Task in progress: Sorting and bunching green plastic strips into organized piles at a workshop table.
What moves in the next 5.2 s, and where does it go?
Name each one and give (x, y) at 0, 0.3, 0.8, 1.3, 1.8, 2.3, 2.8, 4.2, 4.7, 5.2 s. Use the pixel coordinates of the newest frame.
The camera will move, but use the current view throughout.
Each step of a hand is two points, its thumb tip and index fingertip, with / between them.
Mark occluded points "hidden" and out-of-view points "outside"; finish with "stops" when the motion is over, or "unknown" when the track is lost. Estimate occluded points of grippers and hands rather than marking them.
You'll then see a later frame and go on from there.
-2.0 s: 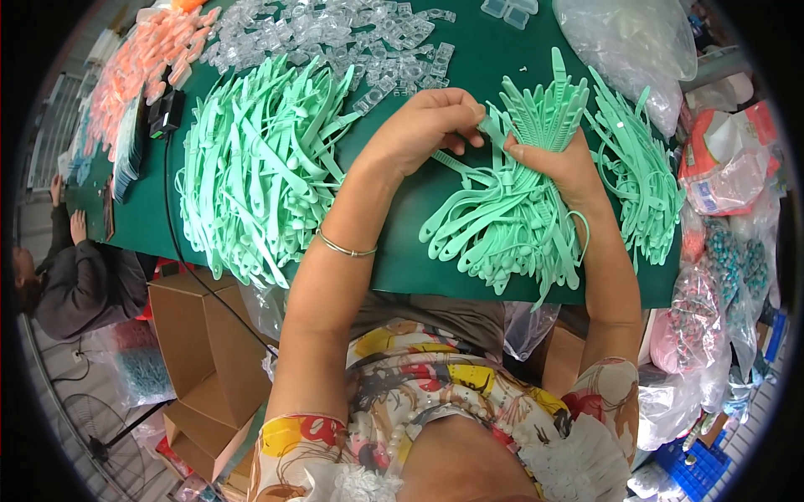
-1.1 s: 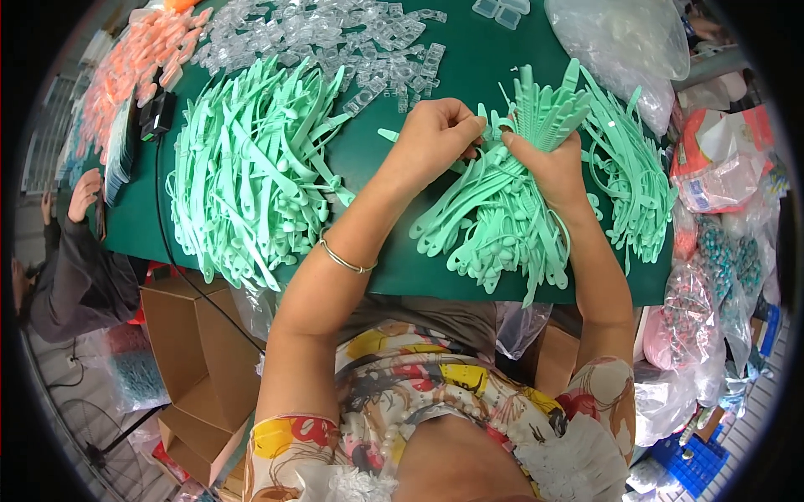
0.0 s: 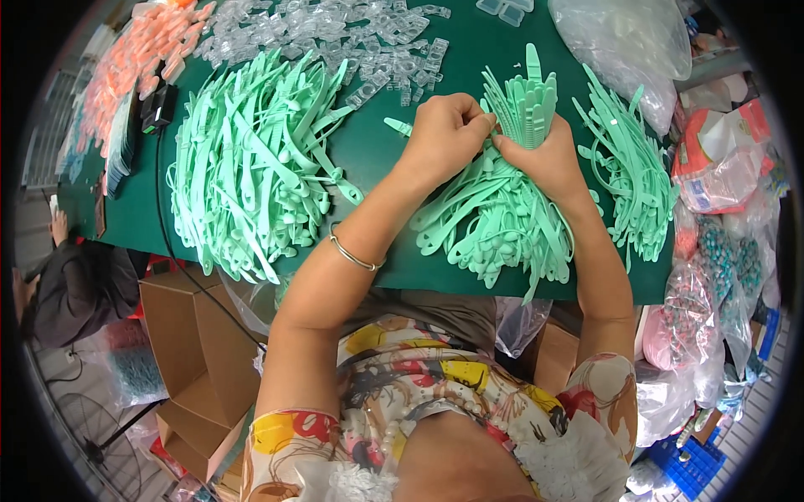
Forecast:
small clear plastic buckle: hidden hidden hidden hidden (410, 96) (472, 96) (483, 109) hidden hidden hidden
small clear plastic buckle: hidden hidden hidden hidden hidden hidden hidden hidden (413, 101) (448, 91)
left hand: (491, 119)/(481, 130) (476, 97)/(470, 110) (407, 102)/(403, 83) (410, 103)/(396, 96) (402, 100)/(399, 89) (465, 105)/(463, 89) (476, 115)/(478, 101) (470, 107)/(459, 117) (409, 110)/(405, 92) (439, 96)/(438, 87)
right hand: (496, 141)/(504, 115) (497, 139)/(501, 115) (517, 128)/(515, 116) (518, 129)/(513, 112) (515, 131)/(514, 114) (512, 133)/(508, 121) (507, 132)/(502, 118) (511, 126)/(510, 109) (508, 129)/(512, 106) (500, 135)/(503, 115)

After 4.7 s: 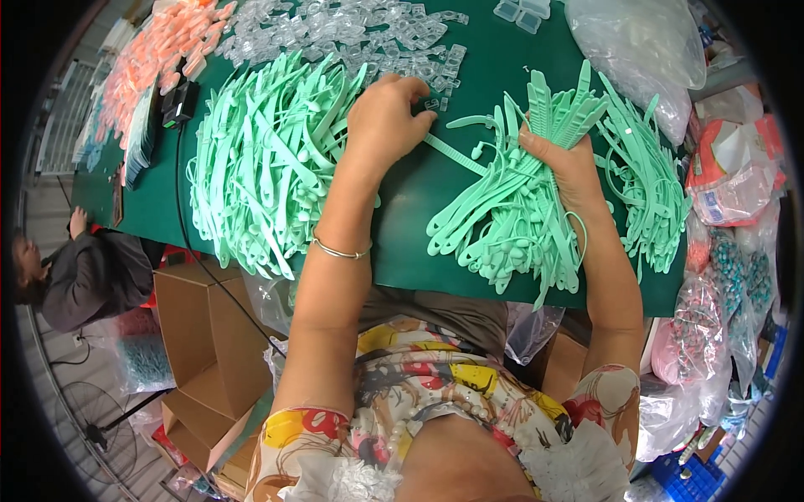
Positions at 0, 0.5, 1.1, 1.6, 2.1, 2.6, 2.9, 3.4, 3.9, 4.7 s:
small clear plastic buckle: (432, 105) (466, 96) (484, 111) (497, 121) hidden hidden hidden hidden hidden hidden
small clear plastic buckle: hidden hidden hidden hidden hidden hidden hidden hidden (422, 92) (471, 96)
left hand: (428, 115)/(425, 97) (458, 102)/(456, 93) (478, 111)/(483, 97) (495, 111)/(494, 116) (491, 106)/(492, 118) (493, 119)/(478, 126) (509, 131)/(498, 142) (478, 104)/(467, 104) (416, 100)/(414, 87) (472, 96)/(474, 96)
right hand: (524, 136)/(529, 114) (516, 142)/(519, 122) (509, 146)/(515, 122) (511, 149)/(515, 125) (514, 143)/(521, 120) (519, 137)/(522, 119) (513, 149)/(513, 126) (529, 129)/(531, 116) (529, 133)/(531, 119) (525, 136)/(522, 119)

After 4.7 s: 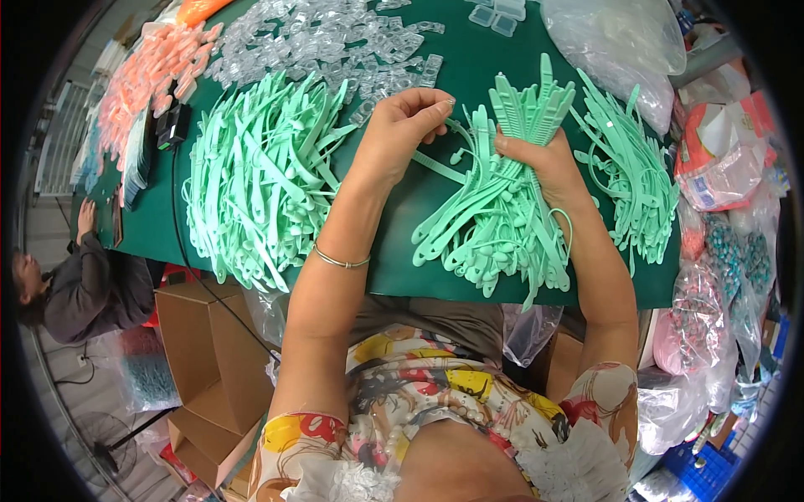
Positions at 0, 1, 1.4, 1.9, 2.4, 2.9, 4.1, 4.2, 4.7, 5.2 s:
small clear plastic buckle: (448, 104) (478, 110) (459, 118) hidden hidden hidden hidden hidden hidden hidden
small clear plastic buckle: hidden hidden hidden hidden hidden hidden (413, 110) (415, 111) (467, 101) (481, 120)
left hand: (449, 104)/(452, 104) (478, 111)/(480, 103) (456, 113)/(450, 118) (479, 134)/(464, 137) (490, 134)/(482, 143) (481, 126)/(470, 131) (408, 119)/(403, 103) (413, 119)/(407, 104) (460, 104)/(461, 107) (472, 108)/(480, 114)

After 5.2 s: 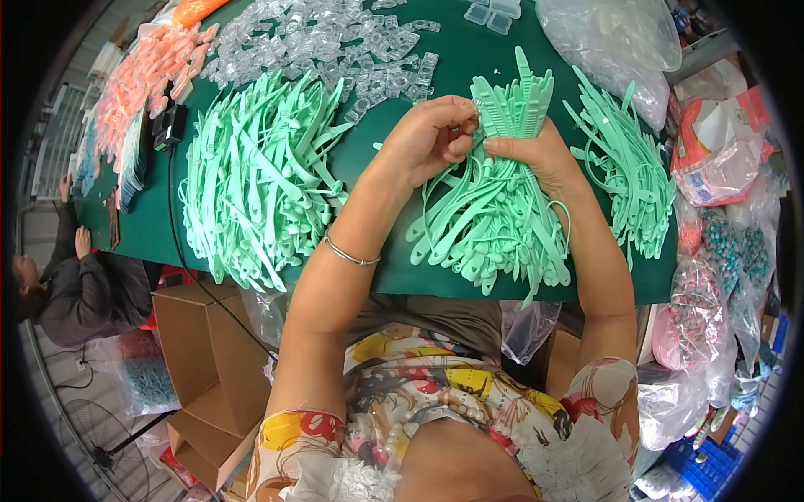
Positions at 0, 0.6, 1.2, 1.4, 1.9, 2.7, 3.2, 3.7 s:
small clear plastic buckle: hidden hidden hidden hidden hidden hidden (401, 100) (457, 97)
left hand: (467, 104)/(475, 111) (466, 117)/(469, 129) (470, 109)/(471, 122) (484, 130)/(475, 138) (487, 135)/(476, 147) (410, 100)/(402, 89) (398, 106)/(393, 98) (456, 101)/(453, 91)
right hand: (490, 143)/(485, 121) (496, 139)/(489, 121) (495, 144)/(490, 116) (490, 143)/(488, 118) (486, 148)/(487, 122) (501, 130)/(500, 119) (502, 134)/(499, 122) (497, 136)/(493, 123)

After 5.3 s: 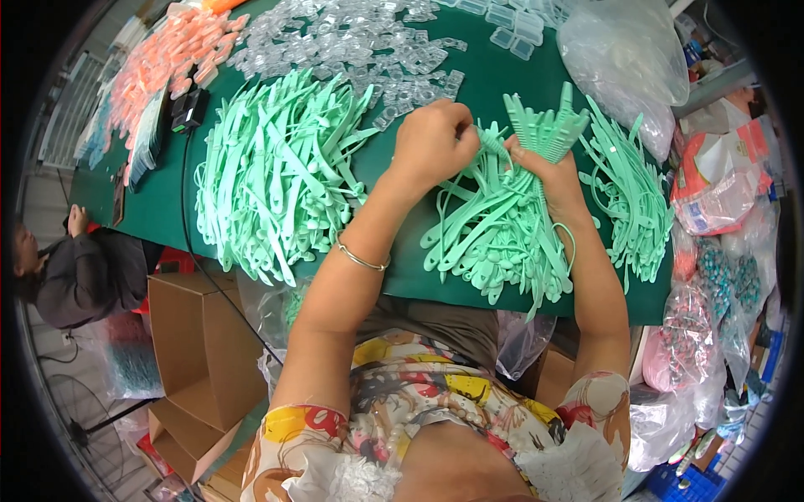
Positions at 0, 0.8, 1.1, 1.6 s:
left hand: (472, 130)/(468, 129) (486, 142)/(485, 150) (476, 131)/(477, 137) (436, 114)/(433, 99)

